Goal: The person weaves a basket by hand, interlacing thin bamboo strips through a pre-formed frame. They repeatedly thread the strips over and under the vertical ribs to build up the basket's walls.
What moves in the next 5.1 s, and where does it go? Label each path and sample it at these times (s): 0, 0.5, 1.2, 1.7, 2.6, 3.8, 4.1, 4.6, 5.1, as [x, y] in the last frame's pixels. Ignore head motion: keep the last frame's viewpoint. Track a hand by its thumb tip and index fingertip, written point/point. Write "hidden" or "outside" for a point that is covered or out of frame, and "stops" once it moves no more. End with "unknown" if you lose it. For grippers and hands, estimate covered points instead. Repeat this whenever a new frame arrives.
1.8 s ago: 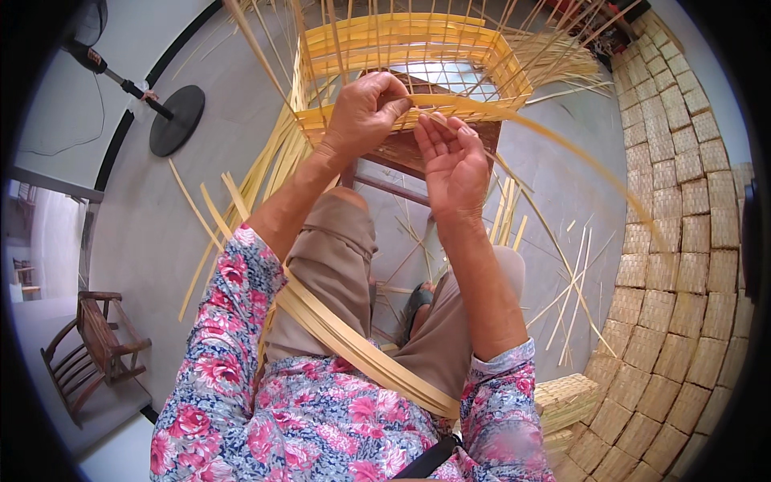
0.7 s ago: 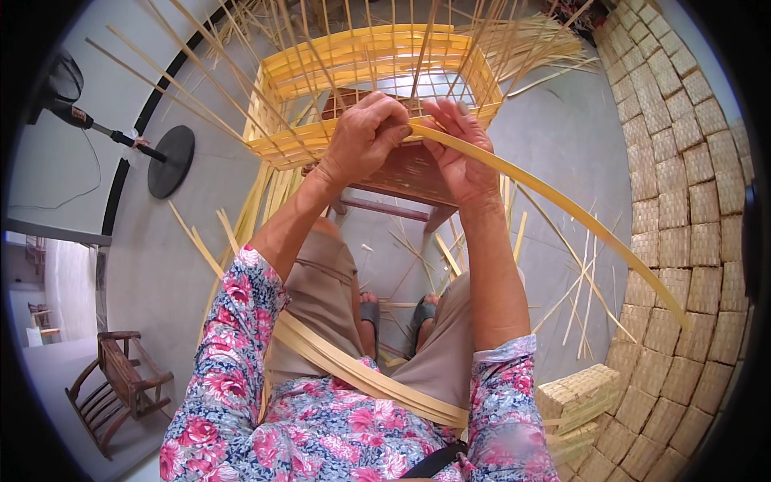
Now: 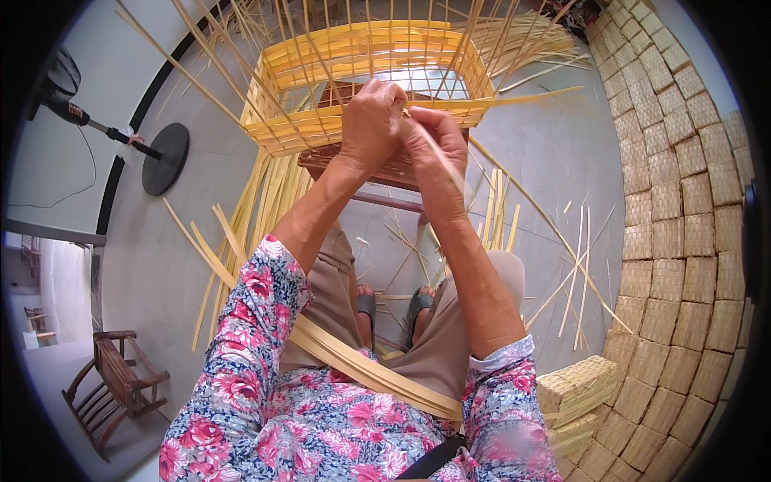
yellow woven bamboo basket: [365, 82] [364, 83] [351, 78] [358, 82] [359, 88] [361, 87] [363, 86] [380, 92] [391, 101]
flat yellow bamboo strip: [464, 104] [491, 154] [470, 171] [506, 224] [500, 135] [464, 172] [461, 170] [463, 185] [466, 157]
left hand: [402, 100]/[400, 98] [396, 130]/[402, 120] [420, 129]/[414, 122] [416, 132]/[410, 127] [416, 111]/[422, 109] [411, 123]/[408, 117] [416, 132]/[413, 121] [407, 165]/[408, 161] [378, 185]/[397, 183]
right hand: [409, 120]/[417, 107] [488, 158]/[488, 145] [456, 102]/[449, 87] [493, 113]/[506, 89] [520, 125]/[527, 110] [457, 176]/[445, 162] [456, 174]/[446, 160] [437, 179]/[435, 172] [405, 178]/[435, 172]

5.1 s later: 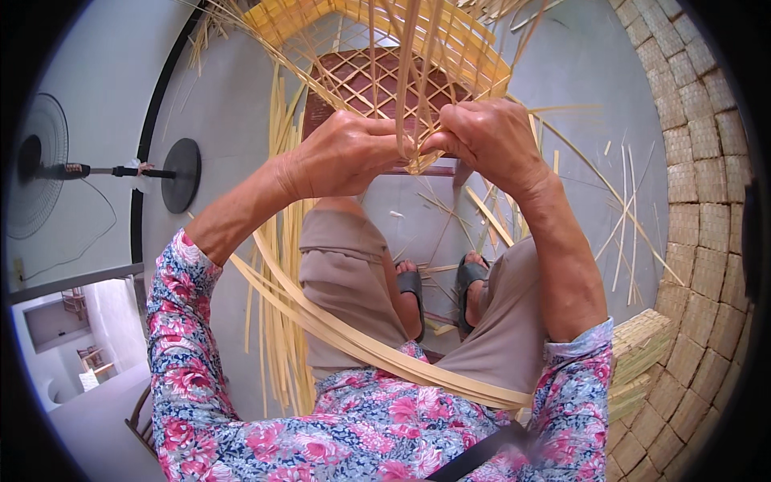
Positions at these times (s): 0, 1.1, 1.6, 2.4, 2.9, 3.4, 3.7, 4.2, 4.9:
yellow woven bamboo basket: [383, 63] [378, 67] [378, 50] [356, 46] [362, 47] [373, 48] [373, 48] [376, 47] [374, 64]
flat yellow bamboo strip: [488, 111] [508, 79] [483, 84] [502, 131] [493, 174] [503, 156] [502, 150] [474, 75] [394, 102]
left hand: [391, 161]/[411, 155] [389, 153]/[393, 131] [385, 124]/[383, 108] [382, 120]/[379, 114] [385, 120]/[381, 113] [385, 123]/[380, 116] [388, 123]/[383, 116] [387, 114]/[380, 115] [327, 106]/[318, 108]
right hand: [420, 148]/[455, 133] [409, 135]/[439, 123] [414, 110]/[433, 104] [454, 68]/[438, 70] [463, 65]/[449, 74] [512, 59]/[500, 37] [512, 57]/[512, 25] [564, 66]/[548, 67] [472, 105]/[472, 107]

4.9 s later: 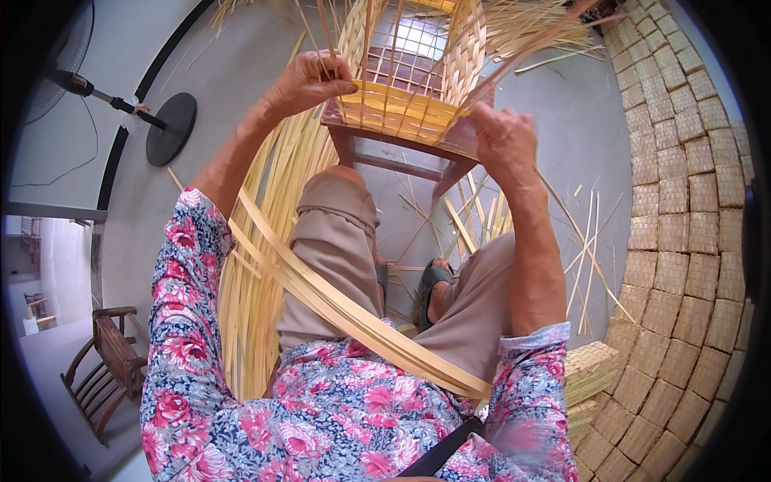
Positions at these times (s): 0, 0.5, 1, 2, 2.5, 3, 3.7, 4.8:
yellow woven bamboo basket: [410, 63] [415, 69] [418, 63] [426, 75] [423, 75] [408, 70] [410, 94] [436, 46]
flat yellow bamboo strip: [416, 100] [420, 109] [432, 114] [423, 116] [419, 113] [430, 116] [407, 155] [411, 92]
left hand: [355, 87]/[346, 87] [359, 72]/[346, 34] [415, 90]/[406, 75] [420, 84]/[413, 78] [416, 81]/[409, 79] [424, 111]/[434, 97] [393, 155]/[402, 149] [383, 97]/[381, 92]
right hand: [481, 120]/[480, 121] [473, 128]/[468, 123] [464, 126]/[460, 123] [451, 127]/[444, 122] [449, 126]/[440, 119] [448, 126]/[441, 120] [409, 150]/[434, 137] [420, 120]/[409, 122]

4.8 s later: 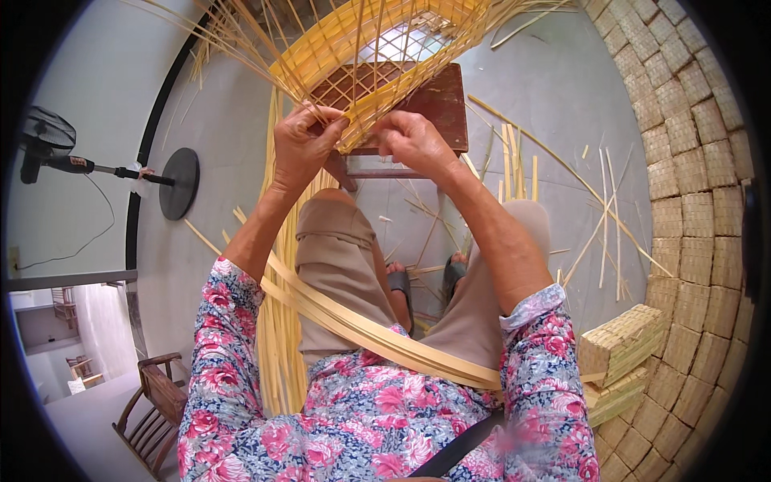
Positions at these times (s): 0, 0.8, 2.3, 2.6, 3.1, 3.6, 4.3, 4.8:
yellow woven bamboo basket: [376, 58] [364, 58] [368, 62] [353, 77] [364, 84] [376, 75] [384, 91] [384, 91]
flat yellow bamboo strip: [367, 108] [372, 132] [343, 107] [303, 122] [307, 111] [316, 97] hidden hidden
flat yellow bamboo strip: hidden hidden hidden hidden hidden hidden [375, 282] [357, 271]
left hand: [342, 122]/[340, 118] [349, 141]/[346, 135] [313, 120]/[309, 118] [279, 132]/[238, 118] [281, 102]/[269, 97] [283, 87]/[273, 87] [297, 260]/[297, 249] [299, 263]/[297, 252]
right hand: [386, 132]/[377, 136] [382, 95]/[375, 104] [379, 87]/[395, 96] [425, 99]/[433, 91] [419, 99]/[437, 113] [408, 85]/[426, 94] [404, 288]/[404, 285] [425, 293]/[416, 277]

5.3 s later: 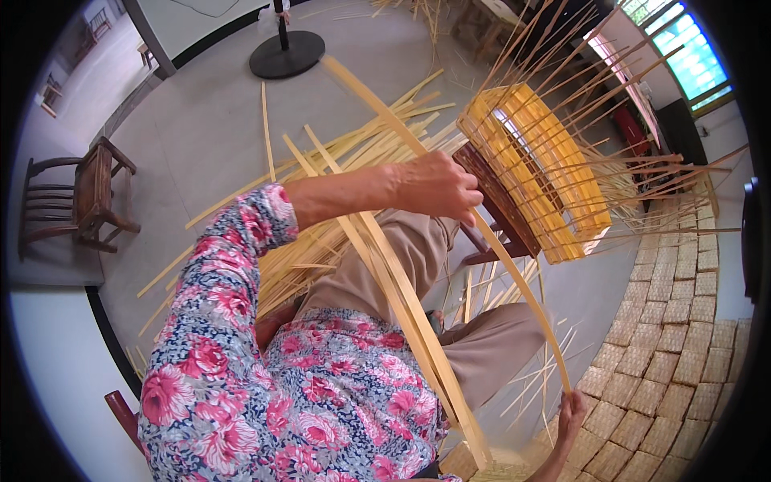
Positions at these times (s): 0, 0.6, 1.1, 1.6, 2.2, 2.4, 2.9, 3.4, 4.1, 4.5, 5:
yellow woven bamboo basket: [534, 171] [534, 171] [544, 171] [552, 176] [546, 170] [542, 163] [543, 156] [547, 171] [544, 187] [549, 204] [550, 200]
flat yellow bamboo strip: [484, 229] [543, 259] [535, 278] [530, 300] [544, 297] [565, 301] [578, 290] [602, 265] [588, 252] [577, 263] [574, 260]
left hand: [470, 227]/[462, 202] [544, 264]/[536, 245] [556, 201]/[559, 172] [626, 212]/[628, 188] [613, 273]/[630, 261] [607, 257]/[618, 252] [583, 239]/[600, 248] [611, 170]/[623, 161] [541, 153]/[544, 154] [547, 171]/[545, 170] [539, 170]/[540, 167]
right hand: [565, 398]/[563, 400] [579, 368]/[588, 358] [563, 341]/[561, 345] [552, 341]/[555, 346] [560, 367]/[562, 370] [571, 389]/[574, 383] [611, 375]/[614, 363] [612, 321]/[613, 307] [594, 325]/[594, 314] [579, 287]/[580, 281] [577, 273]/[576, 266]

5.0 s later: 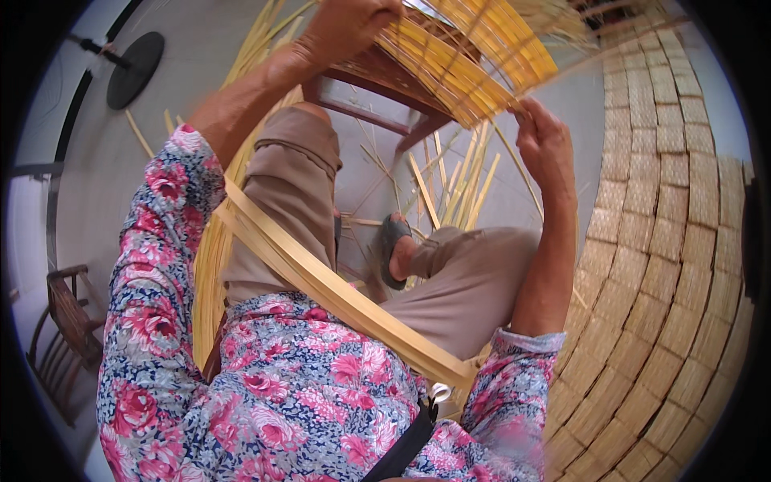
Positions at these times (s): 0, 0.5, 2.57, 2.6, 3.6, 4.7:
yellow woven bamboo basket: [452, 46] [434, 24] [476, 11] [477, 11] [486, 8] [474, 15]
flat yellow bamboo strip: [506, 99] [494, 87] [576, 145] [572, 152] [541, 196] [547, 86]
left hand: [402, 16]/[403, 12] [403, 70]/[412, 60] [444, 48]/[441, 44] [445, 48]/[441, 44] [451, 51]/[444, 45] [447, 44]/[444, 43]
right hand: [521, 114]/[516, 106] [517, 109]/[511, 97] [564, 92]/[558, 87] [567, 89]/[561, 88] [557, 82]/[549, 71] [597, 115]/[585, 106]

